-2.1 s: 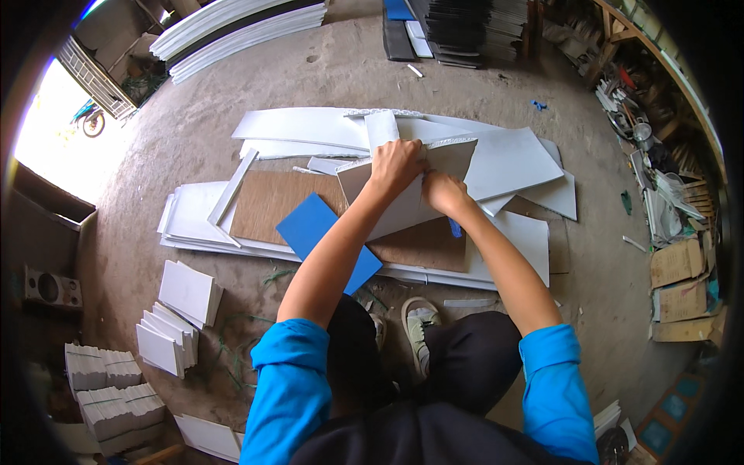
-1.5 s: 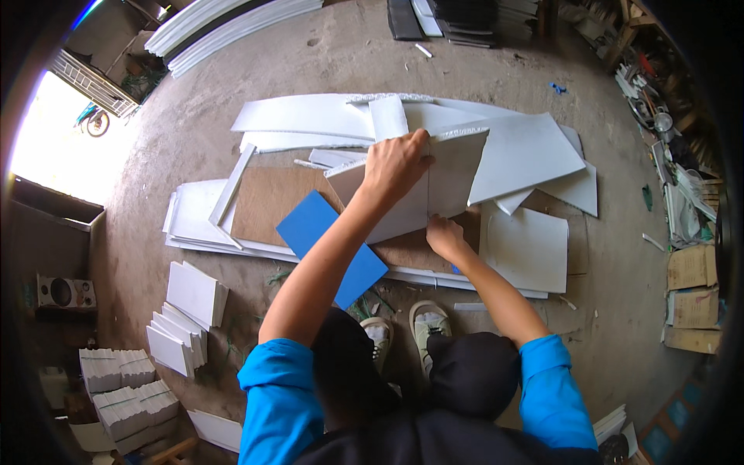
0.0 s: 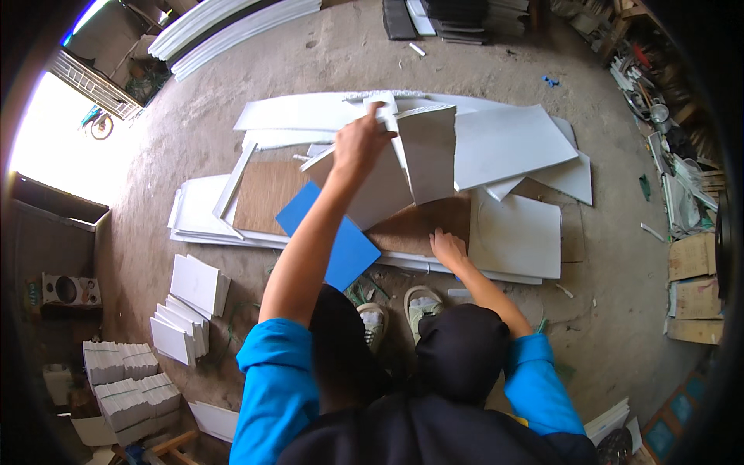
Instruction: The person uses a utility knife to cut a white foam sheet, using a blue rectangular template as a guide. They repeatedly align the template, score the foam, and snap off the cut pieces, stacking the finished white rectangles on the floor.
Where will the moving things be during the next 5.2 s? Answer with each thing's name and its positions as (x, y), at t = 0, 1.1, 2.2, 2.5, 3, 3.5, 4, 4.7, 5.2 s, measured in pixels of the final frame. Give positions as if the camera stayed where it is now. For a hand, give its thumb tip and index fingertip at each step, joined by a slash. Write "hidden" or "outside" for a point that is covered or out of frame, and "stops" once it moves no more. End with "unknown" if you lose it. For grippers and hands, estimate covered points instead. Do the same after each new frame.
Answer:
blue utility knife: (443, 246) hidden hidden (441, 227) (441, 227) (437, 232) (491, 212) (493, 197) (533, 207)
small white foam rectangle: (363, 184) (189, 249) (194, 285) stops
narrow white foam offcut with one rough side: (429, 153) (429, 153) (429, 153) (429, 153) (429, 153) (429, 153) (429, 135) (413, 124) (410, 143)
left hand: (393, 136)/(378, 116) (187, 297)/(185, 288) (191, 301)/(178, 303) (189, 271)/(171, 264) (370, 211)/(356, 181) (403, 205)/(396, 188) (421, 166)/(421, 166) (459, 167)/(425, 152) (479, 141)/(479, 149)
right hand: (430, 236)/(438, 235) (227, 252)/(227, 217) (200, 271)/(195, 262) (228, 219)/(222, 212) (459, 203)/(462, 192) (440, 244)/(448, 220) (488, 209)/(489, 207) (489, 186)/(487, 188) (538, 190)/(537, 189)

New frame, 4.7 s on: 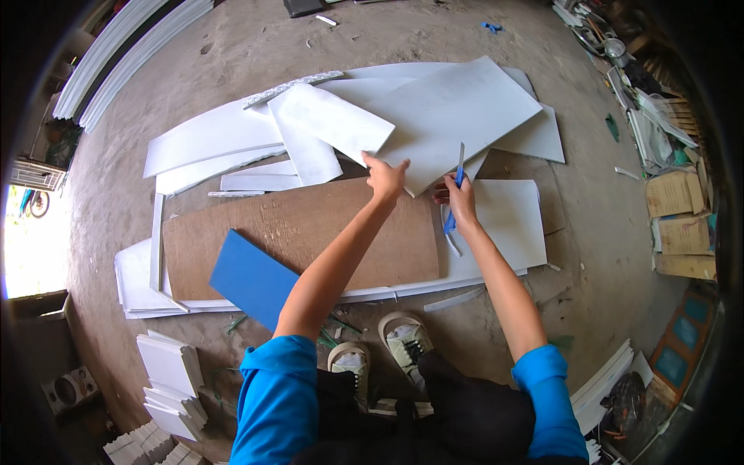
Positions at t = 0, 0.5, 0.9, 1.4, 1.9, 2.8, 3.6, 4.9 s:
blue rectangular template: (263, 282) (263, 282) (263, 282) (263, 282) (263, 282) (272, 287) (270, 267) (348, 239)
blue utility knife: (456, 192) (512, 202) (589, 229) (476, 246) (441, 220) (437, 229) (437, 229) (444, 211)
narrow white foam offcut with one rough side: (335, 120) (334, 140) stops
large white foam sheet: (448, 120) (462, 104) (456, 148) (424, 230) (418, 212) (409, 207) stops
left hand: (405, 160)/(358, 150) (428, 128)/(429, 137) (323, 196)/(338, 191) (305, 254)/(315, 249) (317, 250)/(300, 231) (273, 307)/(254, 307) (224, 272)/(216, 245) (281, 234)/(264, 224)
right hand: (448, 176)/(446, 177) (513, 176)/(510, 173) (587, 192)/(582, 185) (462, 228)/(460, 228) (432, 215)/(439, 204) (297, 279)/(284, 257) (364, 152)/(414, 82) (444, 220)/(458, 198)

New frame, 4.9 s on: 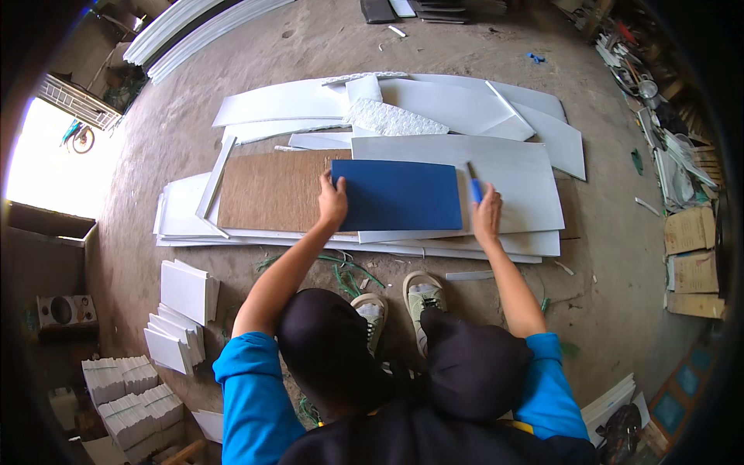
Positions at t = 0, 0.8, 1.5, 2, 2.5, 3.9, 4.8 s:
blue rectangular template: (395, 195) (430, 201) (410, 205) (408, 211) (405, 211) (397, 202) (394, 201)
blue utility knife: (477, 192) (505, 188) stops
left hand: (342, 177)/(328, 169) (375, 186)/(349, 185) (352, 193)/(331, 181) (352, 219)/(337, 200) (362, 232)/(336, 204) (350, 217)/(341, 196) (351, 241)/(340, 201)
right hand: (476, 202)/(489, 184) (477, 200)/(492, 184) (470, 192)/(472, 184) (468, 192)/(473, 178) (459, 198)/(473, 178) (450, 194)/(471, 168) (453, 195)/(472, 166)

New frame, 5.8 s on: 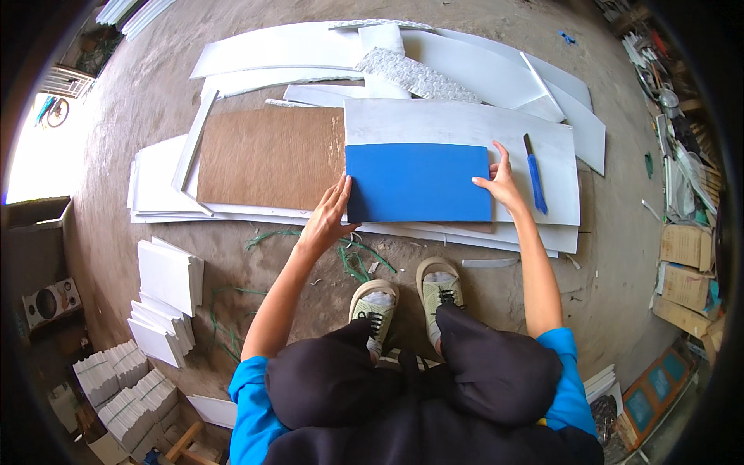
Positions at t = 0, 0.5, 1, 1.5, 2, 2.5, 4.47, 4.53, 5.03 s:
blue rectangular template: (418, 183) (416, 182) (415, 182) (417, 181) (420, 185) (420, 182) hidden hidden (388, 190)
blue utility knife: (535, 174) (535, 174) (535, 174) (535, 174) (535, 174) (535, 174) (565, 171) (563, 170) (543, 149)
large white foam sheet: (463, 160) (463, 160) (463, 160) (463, 160) (463, 160) (463, 160) (459, 162) (457, 162) (439, 159)
left hand: (355, 225)/(350, 175) (357, 225)/(347, 175) (439, 224)/(447, 175) (377, 161)/(350, 139) (359, 106)/(341, 94) (354, 166)/(334, 147) unknown
right hand: (473, 182)/(495, 143) (467, 180)/(490, 142) (465, 180)/(486, 143) (467, 180)/(488, 145) (474, 184)/(493, 149) (476, 184)/(493, 149) (556, 166)/(563, 171) (556, 166)/(562, 171) (532, 144)/(535, 145)

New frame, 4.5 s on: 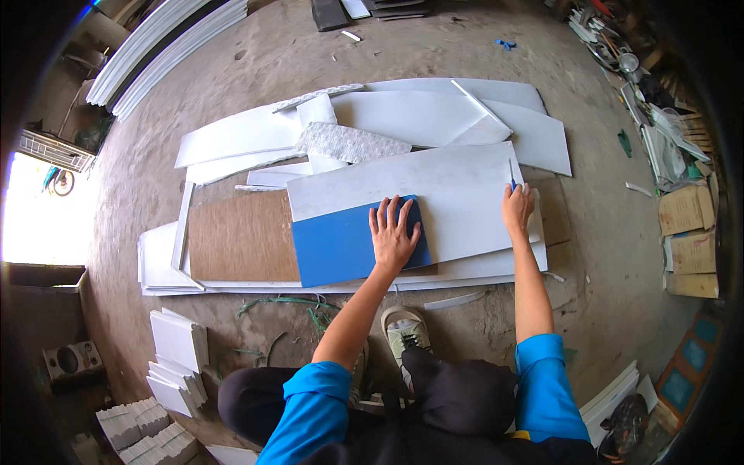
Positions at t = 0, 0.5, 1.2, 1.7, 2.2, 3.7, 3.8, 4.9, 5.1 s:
blue utility knife: (514, 188) (476, 177) (415, 210) (403, 223) (394, 224) (418, 283) (419, 284) (393, 216) (391, 218)
large white foam sheet: (413, 209) (386, 213) stops
right hand: (507, 186)/(516, 188) (466, 175)/(473, 174) (420, 212)/(427, 237) (402, 231)/(410, 224) (392, 225)/(402, 221) (421, 292)/(424, 287) (421, 292)/(424, 288) (391, 219)/(399, 215) (387, 221)/(395, 217)

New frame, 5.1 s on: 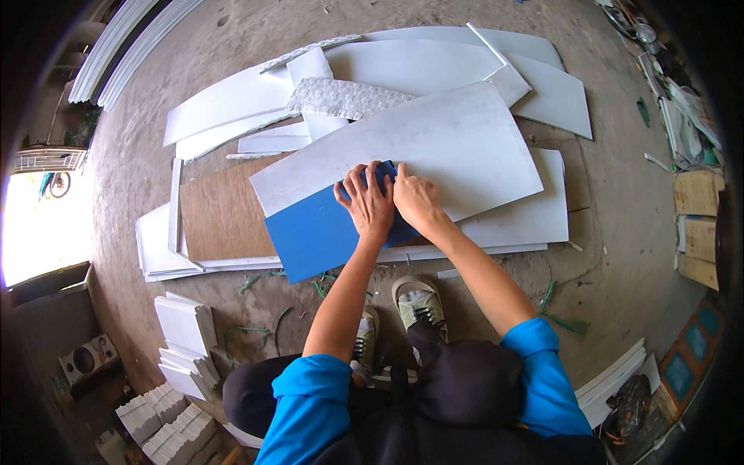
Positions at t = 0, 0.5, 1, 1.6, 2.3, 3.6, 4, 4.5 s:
blue utility knife: (401, 180) (414, 198) (424, 219) (430, 247) (431, 192) (435, 253) (436, 253) (431, 226)
left hand: (387, 179)/(375, 163) (387, 185)/(375, 162) (390, 178)/(376, 163) (387, 177)/(375, 161) (386, 175)/(378, 162) (390, 174)/(375, 163) (391, 171)/(376, 161) (297, 239)/(270, 248)
right hand: (396, 182)/(405, 177) (392, 175)/(402, 172) (408, 201)/(412, 200) (430, 249)/(433, 243) (429, 195)/(437, 193) (425, 238)/(429, 232) (428, 253)/(434, 251) (425, 205)/(423, 207)

